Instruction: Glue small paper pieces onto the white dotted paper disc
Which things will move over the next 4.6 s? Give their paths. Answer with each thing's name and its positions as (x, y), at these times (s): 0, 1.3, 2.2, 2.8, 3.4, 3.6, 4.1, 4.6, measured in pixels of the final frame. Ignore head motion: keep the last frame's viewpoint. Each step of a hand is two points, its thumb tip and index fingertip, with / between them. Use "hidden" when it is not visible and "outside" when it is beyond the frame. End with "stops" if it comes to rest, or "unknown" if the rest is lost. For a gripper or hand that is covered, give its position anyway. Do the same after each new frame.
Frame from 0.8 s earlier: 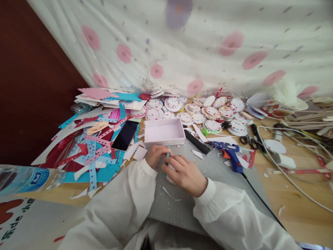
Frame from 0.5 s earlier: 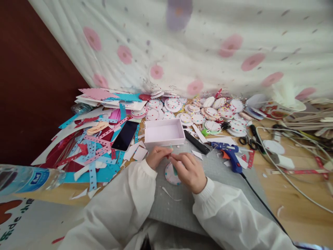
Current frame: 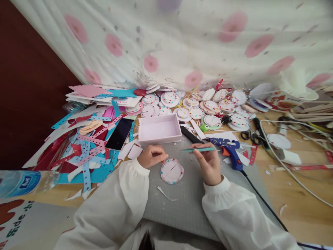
teal tweezers: (199, 149) (218, 172) (217, 176) (192, 167) (192, 171) (192, 172) (193, 168) (192, 165)
left hand: (168, 156)/(162, 164) (168, 161)/(167, 160) (168, 161)/(167, 161) (172, 162)/(166, 158) stops
right hand: (195, 151)/(198, 149) (208, 174)/(214, 171) (209, 174)/(213, 175) (185, 165)/(185, 166) (187, 169)/(183, 170) (187, 169)/(183, 171) (186, 169)/(185, 168) (186, 165)/(188, 164)

